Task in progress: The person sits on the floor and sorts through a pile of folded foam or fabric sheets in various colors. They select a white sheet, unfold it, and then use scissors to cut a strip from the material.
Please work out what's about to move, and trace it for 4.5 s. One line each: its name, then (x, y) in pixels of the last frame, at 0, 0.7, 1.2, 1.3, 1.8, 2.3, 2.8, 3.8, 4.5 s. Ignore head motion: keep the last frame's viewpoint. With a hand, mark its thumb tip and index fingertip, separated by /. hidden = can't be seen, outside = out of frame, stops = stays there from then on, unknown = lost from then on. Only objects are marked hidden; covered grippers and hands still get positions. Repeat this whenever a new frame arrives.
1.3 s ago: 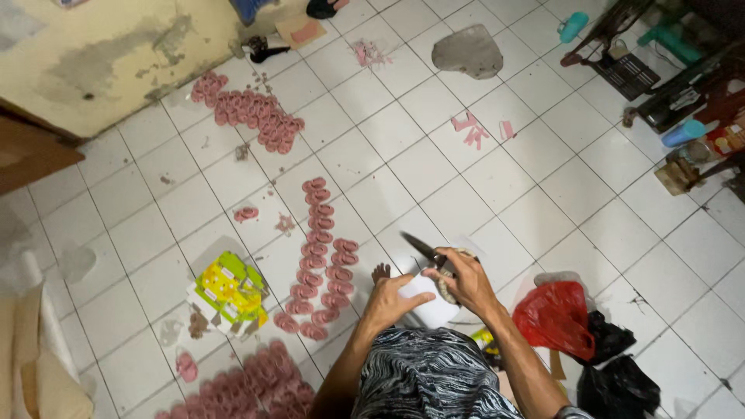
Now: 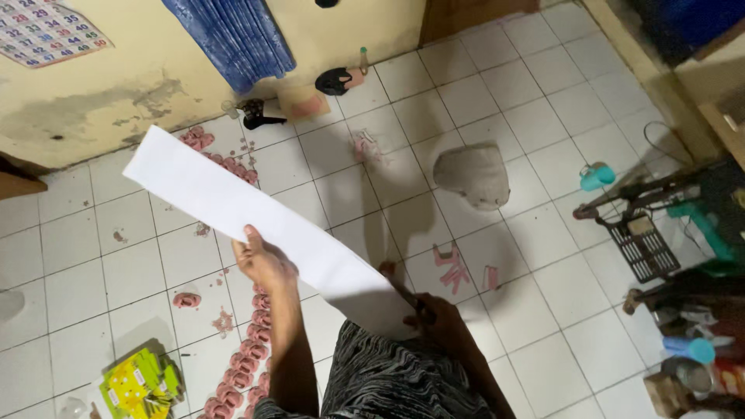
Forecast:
long white sheet strip: (270, 229) (324, 104) (390, 102) (393, 90) (442, 119) (538, 130) (533, 116) (410, 88) (388, 140)
black-handled scissors: (410, 299) (459, 114) (412, 96) (406, 79) (426, 78) (470, 86) (453, 72) (383, 83) (322, 121)
left hand: (248, 231)/(245, 222) (262, 105)/(253, 101) (330, 104)/(331, 94) (336, 105)/(330, 102) (437, 188)/(427, 196) (584, 185)/(580, 190) (580, 163)/(579, 172) (427, 49)/(416, 75) (491, 145)/(495, 155)
right hand: (408, 318)/(416, 305) (453, 124)/(458, 109) (418, 96)/(414, 93) (415, 78)/(405, 77) (444, 62)/(425, 80) (487, 67)/(469, 85) (470, 54)/(455, 73) (400, 74)/(391, 87) (326, 130)/(308, 126)

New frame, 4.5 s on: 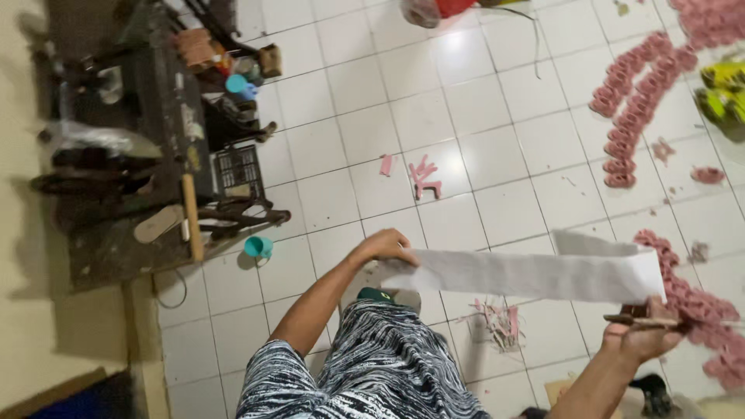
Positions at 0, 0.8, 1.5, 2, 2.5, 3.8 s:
long white sheet strip: (559, 277) (540, 276) (509, 261) (510, 261) (494, 285) (508, 339)
black-handled scissors: (647, 321) (559, 327) (480, 297) (487, 299) (482, 306) (482, 306)
left hand: (412, 264)/(402, 258) (421, 241)/(422, 235) (430, 231)/(435, 224) (434, 241)/(437, 232) (447, 273)/(455, 271) (441, 384)/(447, 384)
right hand: (651, 298)/(682, 307) (551, 312)/(562, 314) (483, 282)/(494, 298) (475, 284)/(487, 293) (457, 310)/(465, 314) outside

